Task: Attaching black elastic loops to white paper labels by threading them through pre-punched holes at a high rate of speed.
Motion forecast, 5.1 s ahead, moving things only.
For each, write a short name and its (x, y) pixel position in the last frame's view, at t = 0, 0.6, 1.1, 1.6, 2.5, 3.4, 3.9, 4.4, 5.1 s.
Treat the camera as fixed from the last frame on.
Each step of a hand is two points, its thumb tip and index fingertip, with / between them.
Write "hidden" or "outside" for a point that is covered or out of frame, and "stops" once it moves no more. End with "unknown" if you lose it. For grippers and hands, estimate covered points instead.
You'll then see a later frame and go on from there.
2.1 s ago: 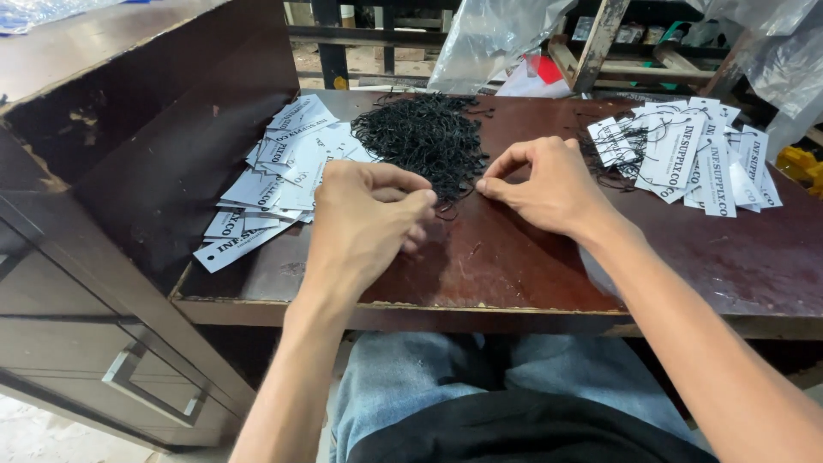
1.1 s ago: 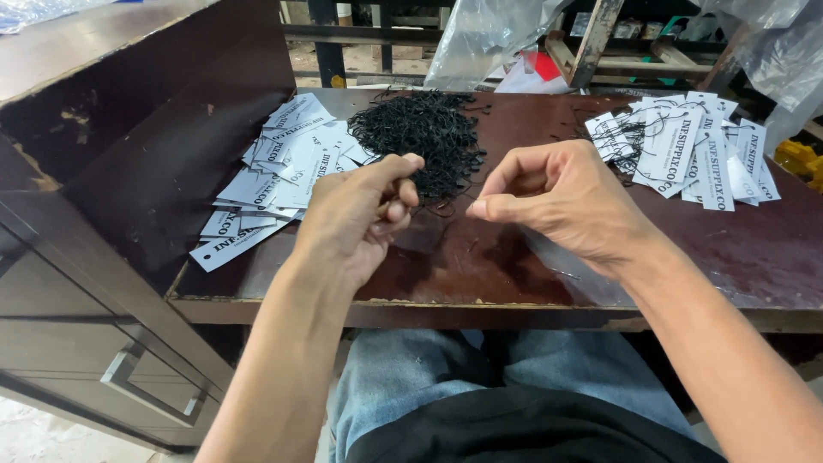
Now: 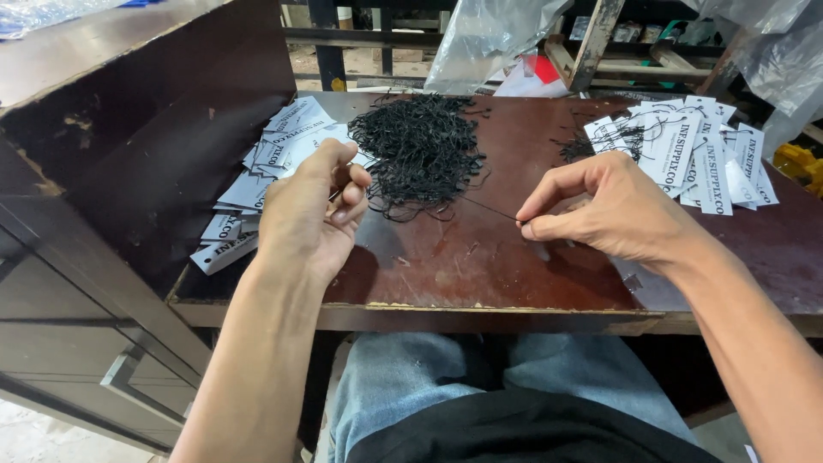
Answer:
black elastic loop: (440, 190) (461, 204) (452, 208) (451, 213) (469, 218) (469, 207) (464, 199) (459, 197) (461, 191)
white paper label: (304, 175) (304, 175) (304, 175) (314, 172) (333, 165) (445, 217) (480, 227) stops
left hand: (357, 150)/(347, 160) (439, 190)/(445, 196) (437, 201)/(461, 214) (384, 183)/(401, 197) (318, 175)/(328, 167) (446, 214)/(449, 206) (468, 200)/(448, 182) (442, 197)/(443, 178) (449, 189)/(452, 183)
right hand: (522, 236)/(518, 228) (479, 198)/(471, 191) (444, 203)/(439, 194) (445, 199)/(447, 198) (462, 189)/(458, 194) (465, 181)/(464, 187) (464, 182)/(464, 189) (462, 183)/(458, 187) (458, 172)/(451, 181)

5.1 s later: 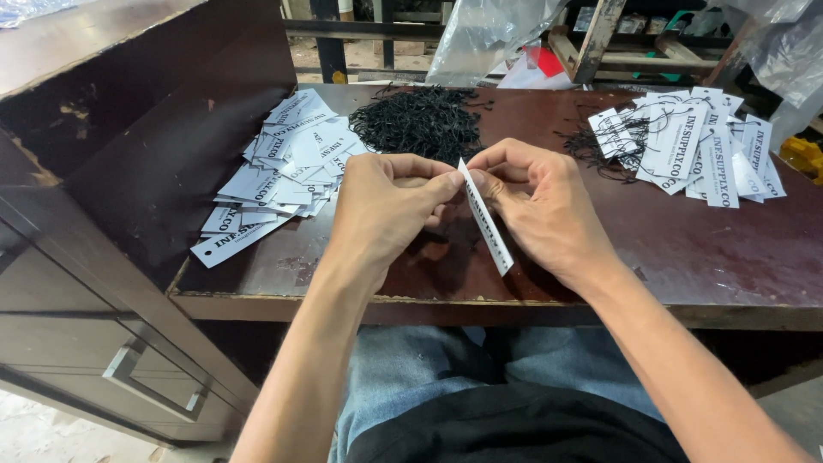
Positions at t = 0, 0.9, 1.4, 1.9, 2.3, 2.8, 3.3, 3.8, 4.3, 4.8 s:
black elastic loop: (463, 183) (417, 153) (419, 139) (428, 134) (441, 134) (661, 119) hidden hidden hidden hidden
white paper label: (485, 216) (439, 189) (477, 167) (520, 155) (545, 146) (684, 114) (720, 163) stops
left hand: (451, 180)/(454, 175) (410, 159)/(411, 144) (375, 157)/(373, 149) (338, 155)/(341, 161) (335, 179)/(351, 180) (361, 175)/(360, 183) (359, 178)/(360, 187) (370, 195)/(376, 187) (399, 189)/(406, 177) (442, 170)/(456, 167)
right hand: (460, 164)/(453, 173) (445, 214)/(446, 214) (488, 196)/(486, 197) (531, 176)/(534, 177) (558, 169)/(563, 168) (687, 127)/(700, 128) (724, 127)/(750, 139) (514, 172)/(513, 158) (482, 158)/(478, 156) (492, 140)/(482, 141)

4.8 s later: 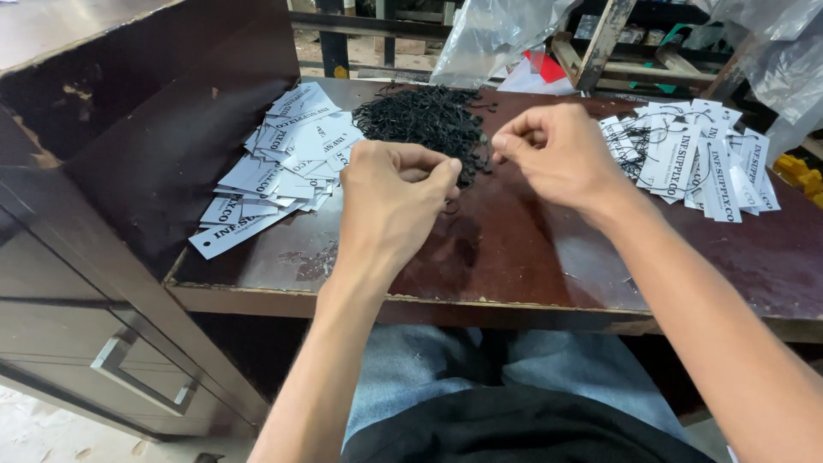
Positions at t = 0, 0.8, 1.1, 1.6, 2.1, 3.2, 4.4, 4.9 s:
black elastic loop: (486, 159) (483, 192) (493, 221) (522, 241) (467, 186) (530, 216) (488, 216) (472, 208)
white paper label: hidden hidden hidden hidden hidden hidden (342, 140) (424, 161)
left hand: (449, 171)/(463, 169) (471, 160)/(469, 163) (420, 174)/(432, 189) (502, 204)/(512, 193) (382, 187)/(397, 176) (333, 138)/(315, 149) (329, 141)/(337, 141) (408, 167)/(416, 188)
right hand: (497, 144)/(487, 145) (492, 201)/(496, 195) (501, 187)/(501, 183) (513, 184)/(510, 175) (546, 195)/(543, 182) (564, 194)/(553, 180) (491, 193)/(502, 186) (464, 194)/(471, 183)

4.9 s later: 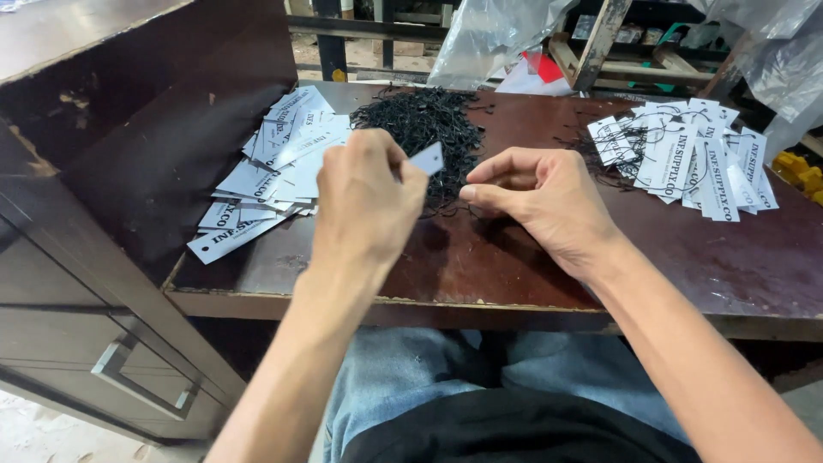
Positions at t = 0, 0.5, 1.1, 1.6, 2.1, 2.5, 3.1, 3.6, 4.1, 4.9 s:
black elastic loop: (468, 210) (477, 197) (488, 190) (488, 187) (482, 184) (471, 178) (410, 155) (406, 146) (411, 137) (498, 125)
white paper label: (419, 163) (466, 182) (469, 218) (482, 219) (496, 222) (499, 217) (444, 182) (463, 171) (511, 155) (558, 145)
left hand: (404, 170)/(412, 190) (453, 193)/(462, 207) (482, 187)/(487, 173) (470, 183)/(480, 166) (474, 182)/(480, 170) (463, 176)/(469, 168) (401, 158)/(412, 147) (375, 155)/(383, 143) (324, 156)/(337, 146) (371, 183)/(369, 176)
right hand: (460, 195)/(467, 185) (478, 182)/(476, 174) (480, 177)/(478, 171) (476, 168)/(476, 169) (471, 168)/(471, 170) (474, 168)/(474, 169) (453, 206)/(462, 186) (481, 193)/(485, 176) (540, 179)/(540, 162) (586, 169)/(590, 157)

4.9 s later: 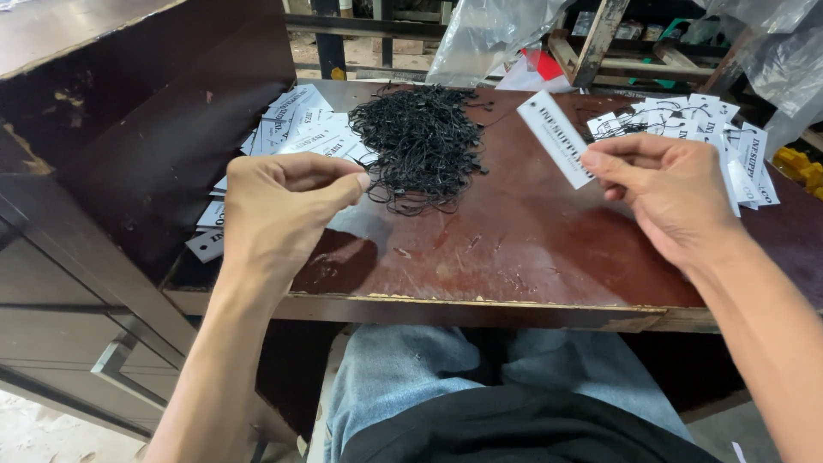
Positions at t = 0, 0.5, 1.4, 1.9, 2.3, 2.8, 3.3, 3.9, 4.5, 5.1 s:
black elastic loop: (496, 121) (671, 116) hidden hidden hidden hidden hidden hidden hidden hidden
white paper label: (557, 140) (700, 116) (715, 147) (715, 159) stops
black elastic loop: hidden hidden hidden hidden (476, 173) (466, 164) (457, 162) (431, 154) (430, 161) (464, 194)
left hand: (369, 180)/(367, 173) (371, 184)/(366, 181) (373, 186)/(371, 184) (375, 189)/(379, 186) (405, 178)/(415, 182) (461, 148)/(472, 180) (458, 137)/(459, 145) (386, 124)/(387, 130) (348, 119)/(350, 125) (392, 137)/(399, 145)
right hand: (585, 165)/(589, 152) (707, 136)/(715, 134) (721, 159)/(734, 142) (535, 177)/(531, 173) (480, 168)/(480, 175) (471, 165)/(479, 156) (464, 163)/(462, 160) (475, 188)/(473, 172) (511, 199)/(504, 197) (532, 197)/(523, 193)

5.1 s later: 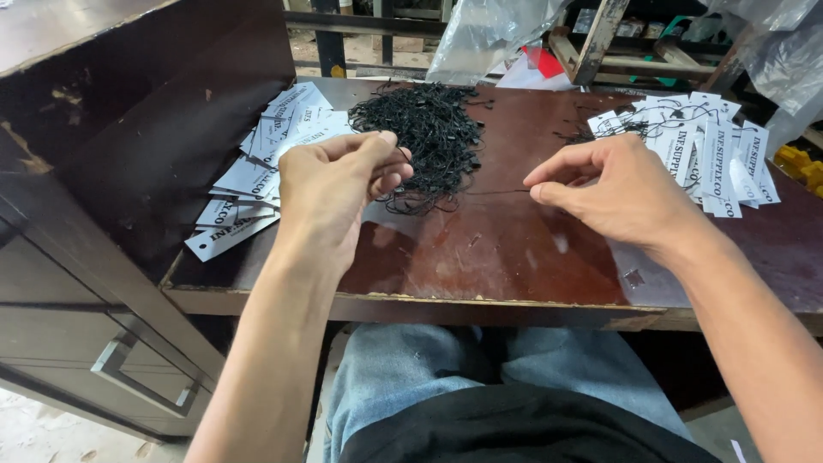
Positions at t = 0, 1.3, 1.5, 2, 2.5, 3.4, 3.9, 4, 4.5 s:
black elastic loop: (465, 192) (485, 202) (476, 219) (481, 219) (481, 218) (485, 214) (492, 210) (495, 211) (502, 204)
white paper label: hidden hidden hidden hidden (313, 134) (362, 150) (469, 189) (470, 192) (478, 201)
left hand: (393, 135)/(400, 143) (488, 194)/(483, 200) (401, 158)/(412, 152) (323, 153)/(306, 145) (308, 157)/(297, 134) (372, 169)/(359, 136) (481, 200)/(479, 172) (478, 205)/(478, 176) (484, 217)/(493, 187)
right hand: (534, 195)/(525, 191) (478, 178)/(474, 191) (482, 182)/(481, 187) (488, 189)/(487, 190) (486, 189)/(486, 189) (487, 193)/(495, 181) (490, 188)/(502, 184) (490, 189)/(504, 184) (497, 192)/(508, 180)

